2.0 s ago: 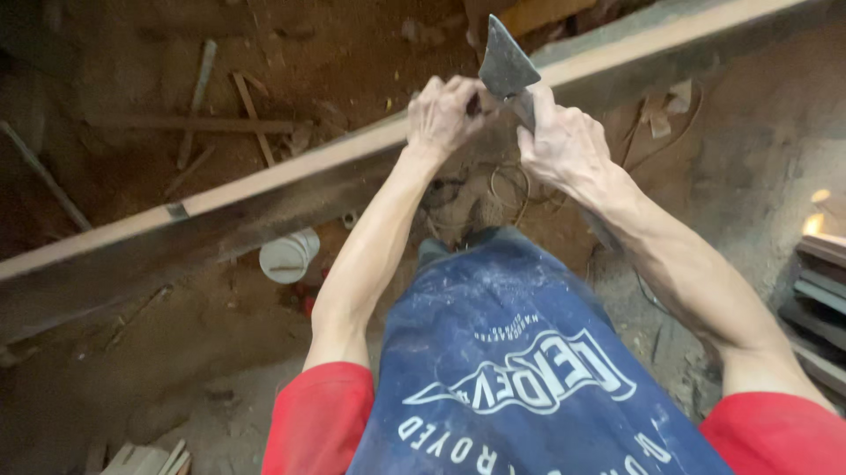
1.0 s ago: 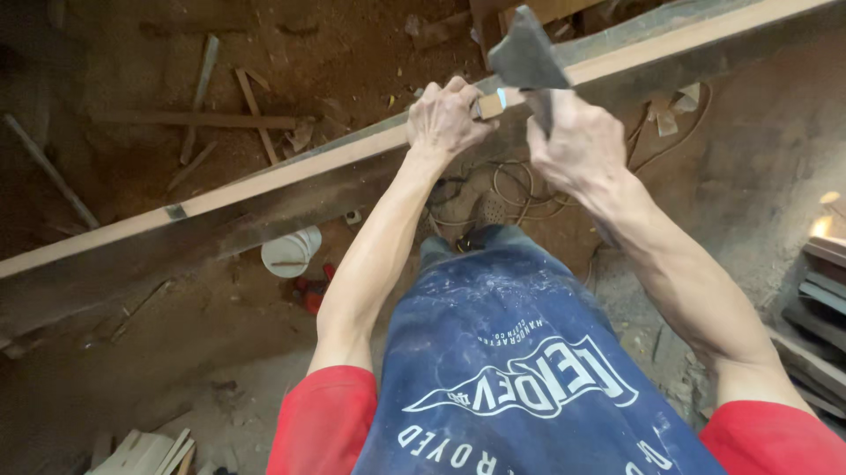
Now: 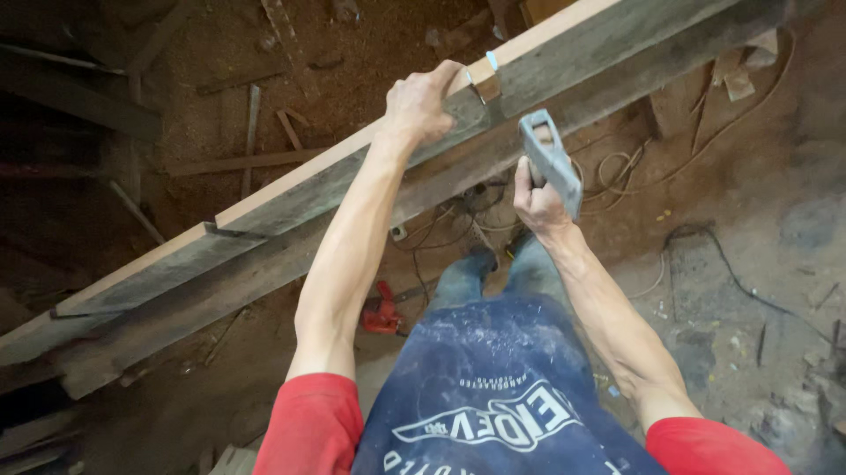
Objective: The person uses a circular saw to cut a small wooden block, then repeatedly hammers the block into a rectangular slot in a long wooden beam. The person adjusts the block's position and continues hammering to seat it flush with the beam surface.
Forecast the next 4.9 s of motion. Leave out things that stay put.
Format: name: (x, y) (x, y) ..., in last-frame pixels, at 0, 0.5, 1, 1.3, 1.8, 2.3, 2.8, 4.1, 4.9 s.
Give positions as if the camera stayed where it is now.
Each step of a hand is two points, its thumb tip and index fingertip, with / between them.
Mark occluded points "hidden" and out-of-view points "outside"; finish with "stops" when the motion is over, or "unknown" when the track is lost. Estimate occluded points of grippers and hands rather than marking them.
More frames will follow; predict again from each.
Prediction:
hatchet with wooden handle: (549, 158) (518, 170) (548, 139) (572, 65) (533, 67) (504, 84) (507, 103) (573, 180) (552, 168)
long notched wooden beam: (364, 161) (368, 161) (359, 145) (357, 137) (360, 147) (367, 140) (369, 146) (381, 187) (378, 195)
small wooden block: (484, 79) (480, 109) (479, 85) (469, 80) (471, 89) (475, 89) (472, 107) (497, 121) (496, 120)
left hand: (440, 117)/(458, 74) (438, 122)/(459, 90) (448, 115)/(461, 77) (454, 115)/(450, 77) (447, 115)/(452, 83) (448, 120)/(451, 90) (463, 129)/(451, 102) (491, 138)/(478, 113) (492, 132)/(482, 111)
right hand: (519, 159)/(529, 142) (502, 159)/(509, 140) (517, 145)/(533, 127) (539, 112)/(565, 78) (487, 105)/(511, 81) (500, 116)/(524, 112) (502, 135)/(521, 119) (544, 197)/(554, 175) (521, 173)/(539, 153)

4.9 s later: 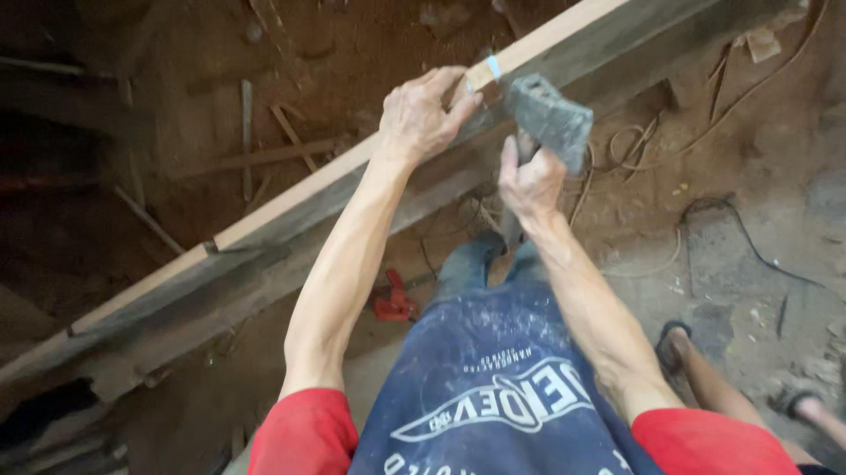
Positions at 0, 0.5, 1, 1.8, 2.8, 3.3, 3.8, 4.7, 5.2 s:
hatchet with wooden handle: (545, 129) (590, 61) (524, 44) (504, 140) (498, 47) (492, 52) (485, 42) (487, 57) (512, 126)
long notched wooden beam: (357, 172) (362, 140) (364, 134) (345, 138) (343, 125) (345, 129) (342, 127) (338, 133) (335, 137)
small wooden block: (481, 78) (485, 64) (486, 70) (458, 63) (463, 56) (460, 67) (453, 63) (442, 67) (451, 60)
left hand: (478, 93)/(465, 69) (474, 99)/(464, 60) (473, 99)/(465, 66) (418, 93)/(436, 59) (424, 89)/(442, 52) (424, 94)/(442, 59) (449, 94)/(430, 62) (438, 84)/(424, 68) (410, 93)/(435, 54)
right hand: (512, 137)/(530, 114) (561, 111)/(587, 75) (523, 97)/(546, 60) (509, 135)/(510, 110) (502, 89)/(520, 56) (502, 97)/(517, 70) (492, 99)/(504, 70) (486, 108)/(499, 89) (523, 144)/(521, 119)

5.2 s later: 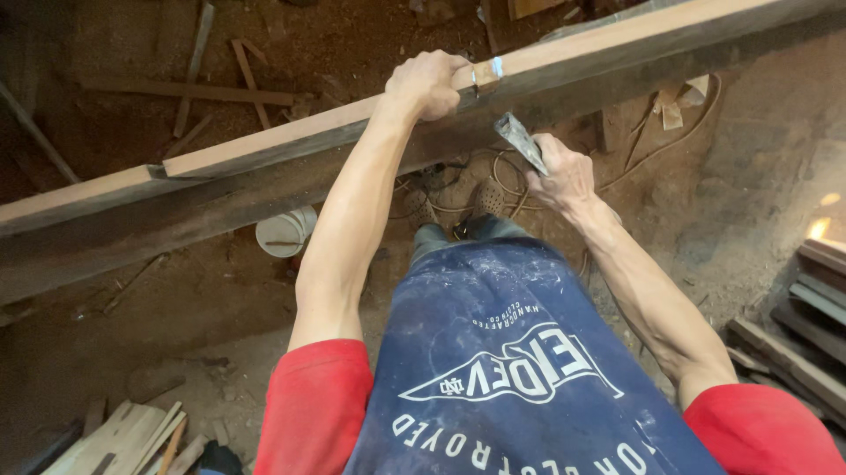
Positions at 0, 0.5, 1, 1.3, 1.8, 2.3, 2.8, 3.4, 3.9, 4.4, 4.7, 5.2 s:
hatchet with wooden handle: (526, 145) (558, 136) (585, 140) (563, 153) (523, 145) (533, 127) (528, 134) (526, 89) (520, 99) (586, 151) (542, 159) (537, 151)
long notched wooden beam: (364, 121) (372, 137) (379, 134) (377, 138) (387, 125) (386, 119) (388, 132) (384, 134) (516, 91) (416, 132) (397, 136) (389, 139)
small wooden block: (485, 74) (481, 111) (483, 129) (488, 119) (495, 99) (494, 87) (492, 99) (486, 98) (504, 97) (526, 95) (508, 96) (501, 95)
left hand: (443, 95)/(471, 66) (459, 133)/(466, 99) (447, 143)/(468, 117) (453, 134)/(474, 108) (459, 113)/(487, 93) (460, 113)/(479, 100) (486, 125)/(487, 88) (489, 116)/(476, 92) (505, 122)/(487, 105) (521, 110)/(513, 84) (500, 113)/(491, 89) (495, 110)/(484, 90)
right hand: (532, 164)/(536, 140) (538, 153)/(548, 127) (554, 157)/(561, 122) (547, 168)/(550, 147) (533, 138)/(542, 137) (538, 127)/(546, 126) (533, 149)/(542, 139) (531, 121)/(545, 102) (538, 135)/(548, 115) (579, 160)/(580, 143) (551, 145)/(555, 133) (540, 137)/(547, 123)

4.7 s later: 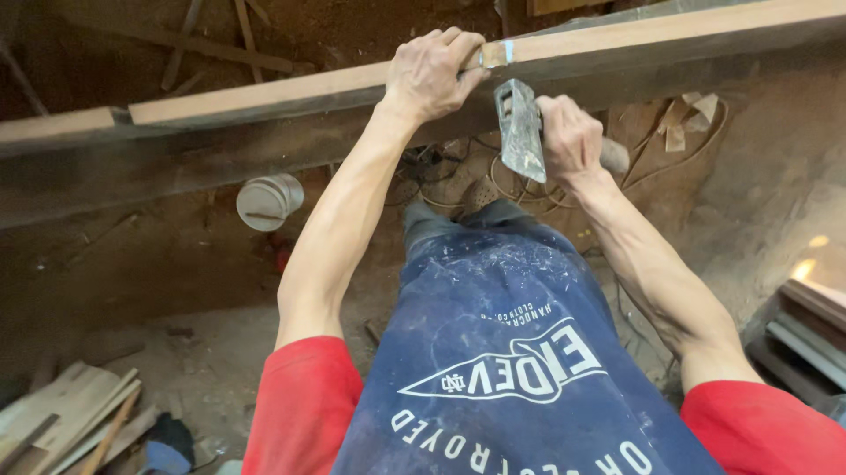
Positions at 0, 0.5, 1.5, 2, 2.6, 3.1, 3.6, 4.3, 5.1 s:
hatchet with wooden handle: (525, 129) (520, 120) (555, 47) (527, 81) (511, 118) (553, 70) (525, 73) (568, 67) (532, 199)
long notched wooden beam: (370, 87) (363, 90) (379, 88) (380, 99) (380, 91) (380, 90) (377, 99) (353, 121) (354, 102)
small wooden block: (493, 54) (487, 53) (496, 58) (494, 71) (492, 61) (497, 66) (489, 76) (469, 93) (466, 106)
left hand: (484, 72)/(476, 45) (479, 70)/(469, 46) (480, 76)/(480, 52) (480, 79)/(480, 59) (479, 77)/(477, 59) (479, 85)/(481, 54) (470, 73)/(472, 59) (472, 111)/(454, 80) (457, 116)/(449, 95)
right hand: (535, 116)/(540, 100) (525, 105)/(532, 89) (532, 75)/(550, 78) (529, 105)/(540, 90) (523, 120)/(531, 106) (532, 100)/(543, 102) (518, 96)/(535, 96) (530, 103)/(542, 94) (499, 195)/(511, 120)

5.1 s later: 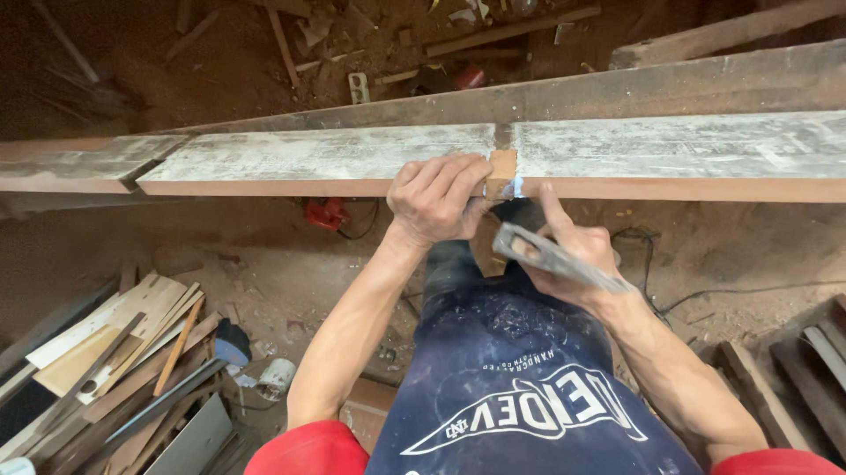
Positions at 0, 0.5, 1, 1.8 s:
hatchet with wooden handle: (555, 260) (515, 191) (592, 187) (734, 200)
long notched wooden beam: (390, 158) (337, 151) (334, 133) (504, 173)
small wooden block: (501, 173) (475, 144) (503, 121) (640, 141)
left hand: (491, 181)/(484, 160) (466, 158)/(460, 140) (497, 132)/(485, 108) (629, 160)/(632, 125)
right hand: (523, 246)/(545, 181) (503, 215)/(500, 152) (557, 203)/(565, 205) (665, 239)/(674, 189)

